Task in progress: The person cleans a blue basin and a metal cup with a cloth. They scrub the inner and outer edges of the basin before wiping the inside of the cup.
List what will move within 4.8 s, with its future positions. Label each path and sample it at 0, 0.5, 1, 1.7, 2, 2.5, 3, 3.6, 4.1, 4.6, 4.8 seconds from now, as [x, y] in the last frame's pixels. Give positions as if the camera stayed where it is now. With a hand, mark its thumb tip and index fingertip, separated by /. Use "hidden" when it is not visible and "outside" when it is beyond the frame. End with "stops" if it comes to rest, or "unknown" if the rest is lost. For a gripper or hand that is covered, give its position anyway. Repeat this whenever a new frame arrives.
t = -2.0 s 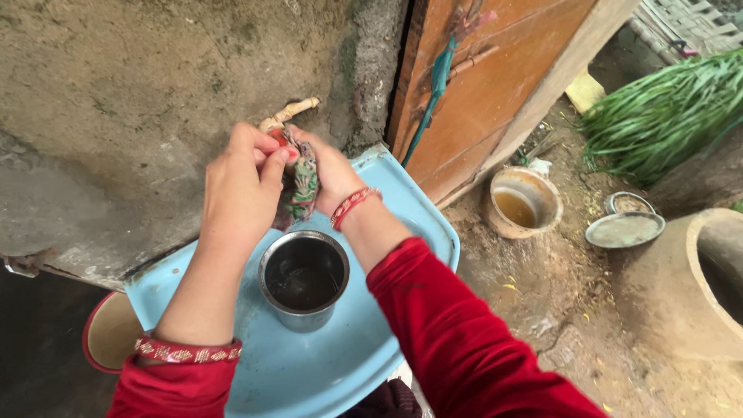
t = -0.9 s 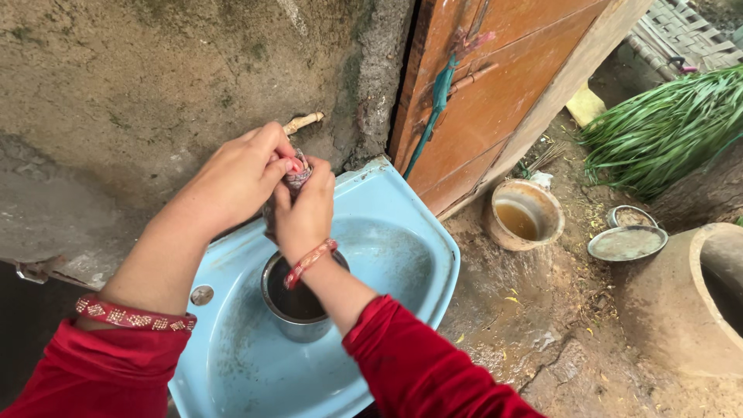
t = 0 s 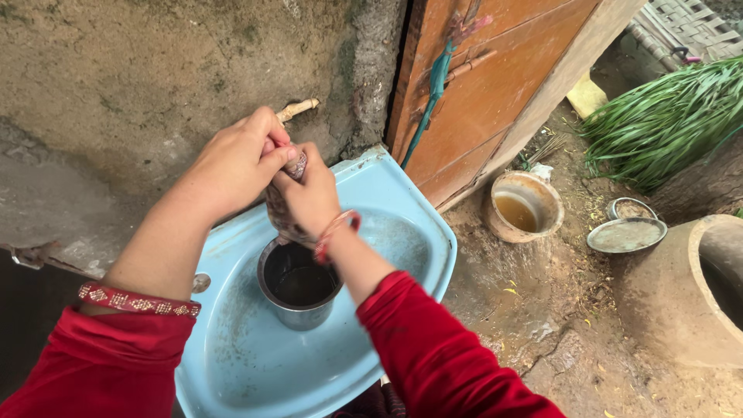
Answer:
patterned cloth rag: [283, 201] [289, 209] [313, 211] [319, 219] [290, 185] [286, 207] [307, 214] [348, 161] [357, 176] [396, 177] [396, 193]
left hand: [289, 153]/[277, 142] [291, 154]/[277, 143] [291, 154]/[278, 142] [290, 155]/[277, 143] [291, 152]/[279, 145] [291, 155]/[280, 144] [291, 154]/[278, 143] [331, 173]/[320, 161] [333, 221]/[335, 189] [366, 229]/[375, 190] [372, 218]/[380, 197]
right hand: [275, 172]/[288, 160] [273, 177]/[285, 164] [287, 186]/[271, 160] [310, 185]/[324, 169] [287, 180]/[301, 152] [287, 182]/[305, 170] [304, 188]/[314, 170] [340, 175]/[355, 138] [352, 214]/[335, 193] [374, 224]/[374, 187] [385, 223]/[378, 202]

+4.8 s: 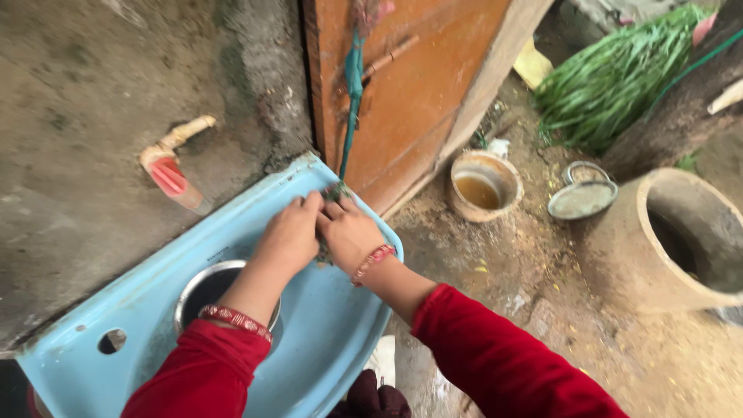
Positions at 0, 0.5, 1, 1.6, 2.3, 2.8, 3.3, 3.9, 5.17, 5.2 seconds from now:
patterned cloth rag: [332, 200] [336, 221] [331, 180] [331, 178] [323, 183] [361, 220] [383, 260] [331, 189] stops
left hand: [309, 230]/[315, 206] [323, 217]/[299, 169] [319, 219]/[309, 185] [321, 225]/[311, 199] [323, 222]/[313, 195] [366, 258]/[356, 236] [378, 291]/[371, 264] [343, 238]/[332, 197] [346, 228]/[334, 193] [349, 232]/[337, 197]
right hand: [325, 233]/[314, 212] [319, 181]/[301, 156] [322, 213]/[312, 188] [324, 211]/[310, 186] [326, 212]/[312, 191] [377, 239]/[354, 220] [388, 280]/[375, 271] [358, 222]/[340, 196] [351, 218]/[342, 195] [356, 221]/[346, 198]

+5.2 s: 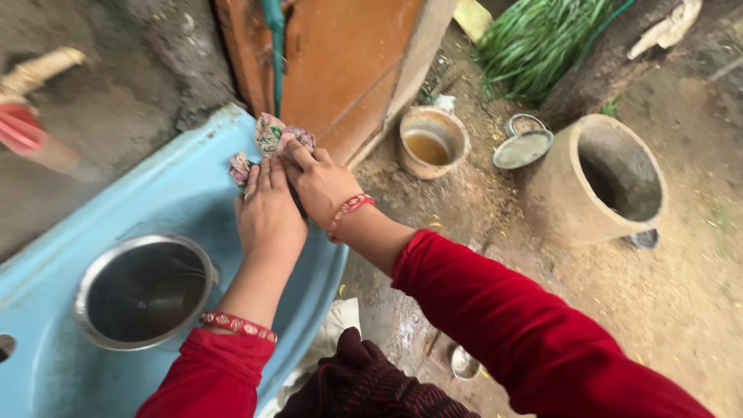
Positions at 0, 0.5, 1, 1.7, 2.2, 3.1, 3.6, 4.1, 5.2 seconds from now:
patterned cloth rag: [272, 146] [315, 187] [177, 143] [239, 196] [267, 226] [271, 292] [243, 303] [224, 319] [222, 316]
left hand: [292, 195]/[274, 156] [317, 233]/[309, 214] [217, 197]/[165, 154] [294, 218]/[250, 202] [285, 254]/[277, 247] [261, 291]/[257, 289] [249, 323]/[244, 316] [217, 348]/[218, 346] [229, 335]/[229, 332]
right hand: [297, 182]/[284, 157] [326, 219]/[320, 209] [210, 181]/[180, 157] [265, 215]/[258, 207] [278, 240]/[265, 208] [272, 293]/[266, 277] [256, 306]/[244, 306] [243, 324]/[224, 329] [240, 333]/[232, 326]

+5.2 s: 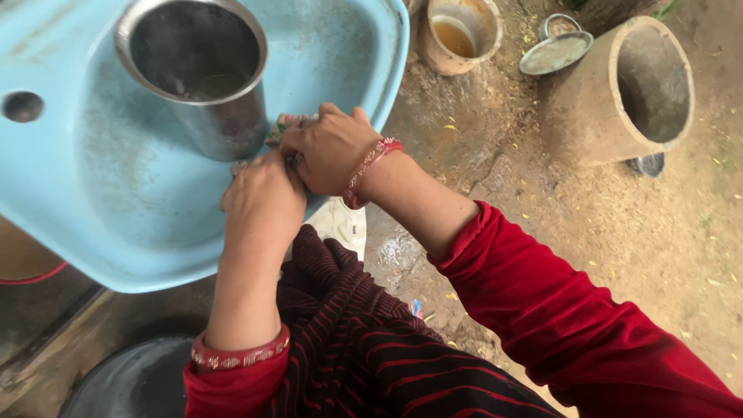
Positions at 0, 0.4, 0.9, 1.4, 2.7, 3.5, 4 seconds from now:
patterned cloth rag: [283, 144] [239, 192] [151, 210] [9, 106] [35, 150] [85, 199] [120, 236]
left hand: [287, 166]/[284, 167] [227, 202]/[225, 198] [129, 209]/[127, 194] [46, 157]/[1, 111] [66, 169]/[9, 149] [121, 221]/[73, 211] [158, 249]/[107, 251]
right hand: [304, 162]/[292, 157] [252, 202]/[241, 192] [149, 210]/[147, 185] [71, 137]/[21, 109] [99, 161]/[21, 140] [137, 211]/[73, 225] [163, 238]/[118, 267]

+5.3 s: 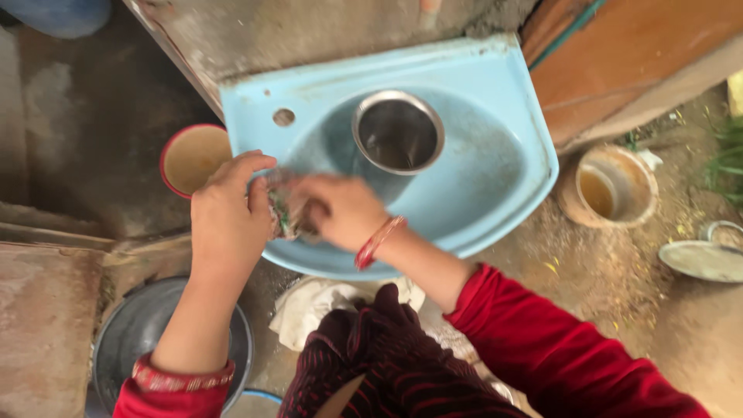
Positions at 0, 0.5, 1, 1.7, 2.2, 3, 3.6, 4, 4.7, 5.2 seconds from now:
patterned cloth rag: [287, 211] [274, 118] [262, 106] [295, 99] [257, 90] [289, 90] [254, 92] [252, 94] [256, 91] [269, 94]
left hand: [259, 178]/[267, 158] [255, 140]/[248, 121] [263, 151]/[247, 121] [311, 161]/[281, 113] [305, 152]/[254, 101] [301, 144]/[243, 98] [287, 144]/[232, 101] [280, 141]/[229, 101] [263, 144]/[222, 105] [261, 144]/[226, 105]
right hand: [310, 209]/[285, 184] [300, 150]/[287, 127] [291, 148]/[287, 121] [323, 124]/[313, 114] [287, 129]/[283, 122] [328, 114]/[325, 110] [289, 129]/[279, 113] [291, 130]/[275, 111] [302, 126]/[282, 110] [314, 121]/[295, 104]

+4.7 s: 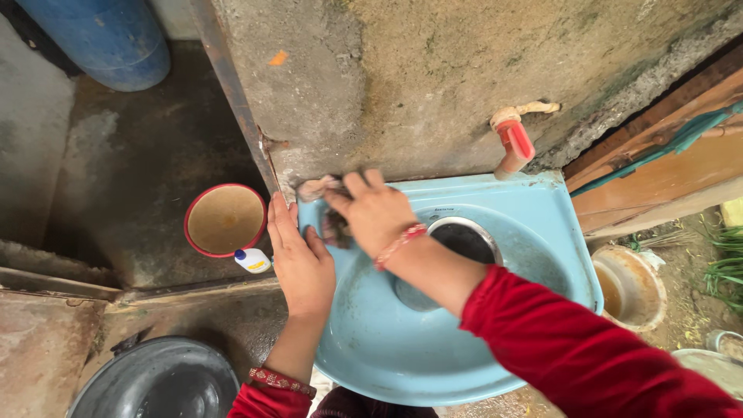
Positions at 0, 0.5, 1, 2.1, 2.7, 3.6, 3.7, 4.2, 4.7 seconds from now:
patterned cloth rag: [329, 208] [339, 209] [358, 197] [494, 302] [516, 304] stops
steel cup: [453, 253] [453, 253] [453, 253] [441, 238] [361, 200] [367, 211] [369, 212] [365, 208] [348, 198]
left hand: [308, 230]/[275, 192] [306, 230]/[279, 192] [353, 231]/[336, 190] [431, 275]/[404, 254] [362, 257]/[330, 239] [365, 271]/[327, 224] [366, 269]/[331, 222] [364, 270]/[300, 196] [354, 288]/[292, 236]
right hand: [346, 213]/[327, 194] [359, 209]/[340, 189] [375, 204]/[355, 190] [454, 261]/[453, 226] [373, 255]/[385, 180] [370, 264]/[376, 206] [369, 264]/[377, 208] [366, 266]/[392, 190] [354, 269]/[388, 191]

